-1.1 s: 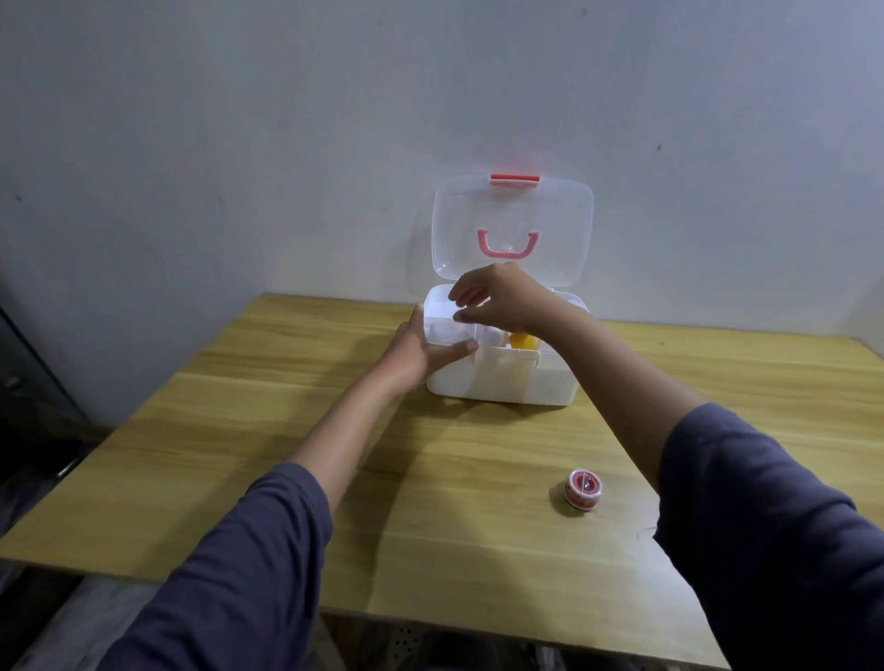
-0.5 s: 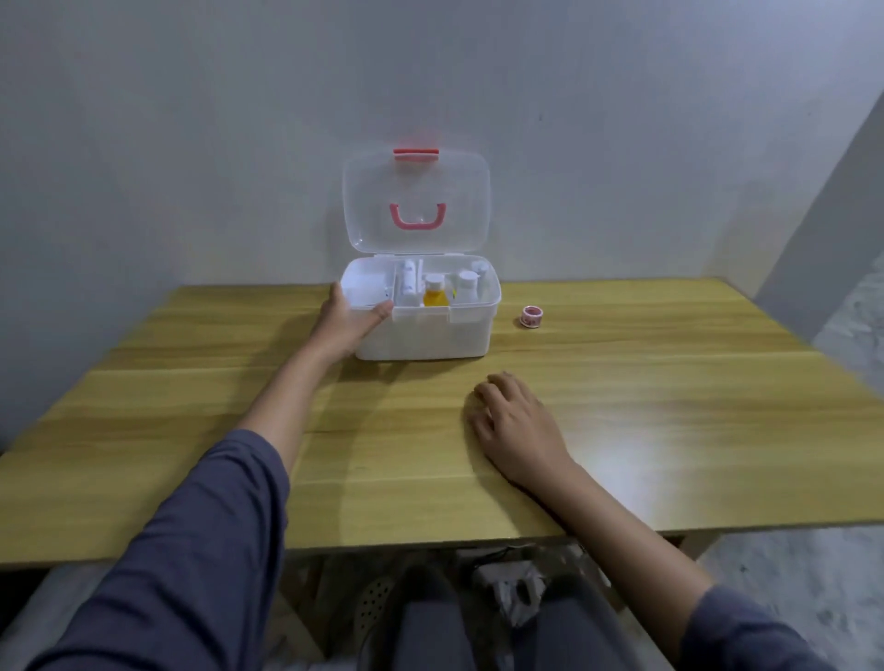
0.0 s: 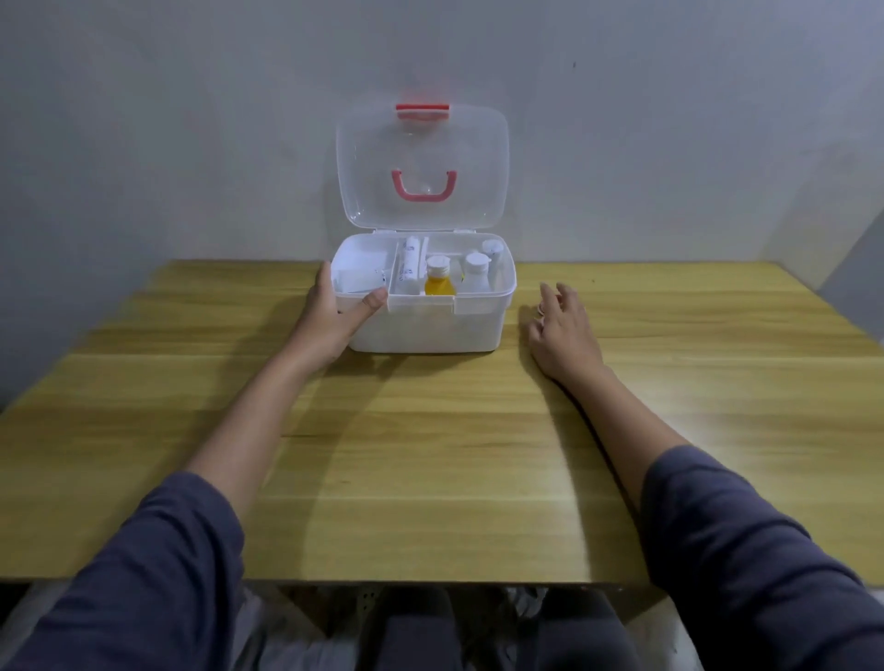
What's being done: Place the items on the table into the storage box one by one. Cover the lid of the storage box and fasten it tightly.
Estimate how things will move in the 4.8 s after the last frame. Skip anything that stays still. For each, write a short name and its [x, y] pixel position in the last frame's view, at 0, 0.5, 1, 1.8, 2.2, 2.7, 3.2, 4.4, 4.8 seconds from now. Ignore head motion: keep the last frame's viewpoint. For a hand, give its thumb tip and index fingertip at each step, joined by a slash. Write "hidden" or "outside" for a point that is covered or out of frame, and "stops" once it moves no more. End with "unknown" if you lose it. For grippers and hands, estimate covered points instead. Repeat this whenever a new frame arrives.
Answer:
red and white tape roll: [539, 315] [553, 326] [471, 296] [355, 252] stops
right hand: [534, 319]/[544, 292] [553, 324]/[543, 317] [450, 199]/[433, 184] [357, 238]/[362, 227] [377, 238]/[377, 234] [368, 270]/[368, 249] [372, 261]/[367, 246] [507, 104]/[511, 121] [500, 104]/[487, 132]

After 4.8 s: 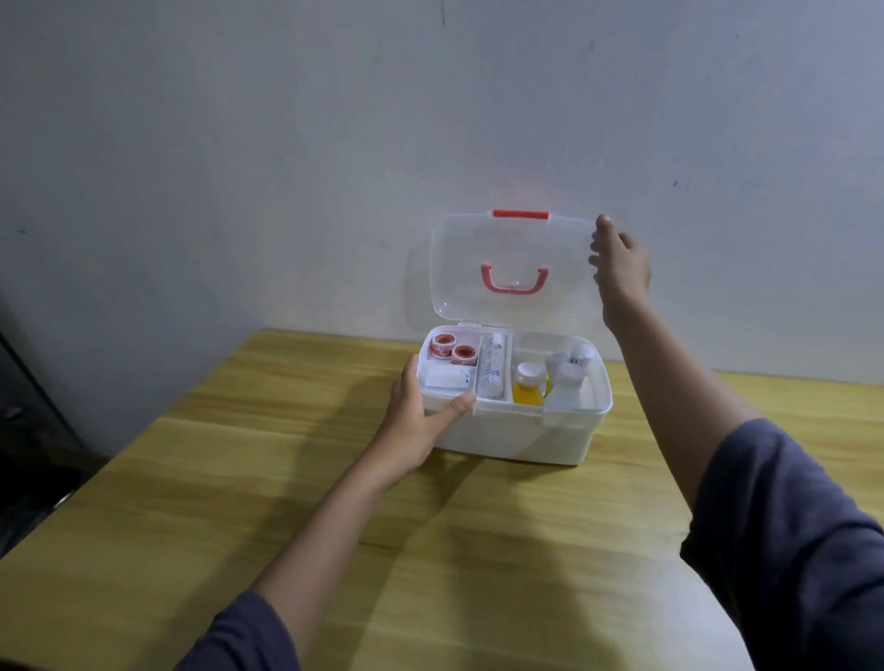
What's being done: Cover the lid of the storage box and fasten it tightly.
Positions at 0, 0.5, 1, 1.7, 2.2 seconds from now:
clear storage box lid with red handle and latch: [517, 271] [514, 331] [513, 354] stops
left hand: [478, 395]/[440, 357] [481, 400]/[447, 361] [460, 375]/[427, 358] [451, 377]/[415, 355] [450, 378]/[412, 355]
right hand: [599, 218]/[583, 241] [604, 343]/[602, 319] [591, 375]/[600, 348] [527, 415]/[576, 340] [528, 417]/[575, 344]

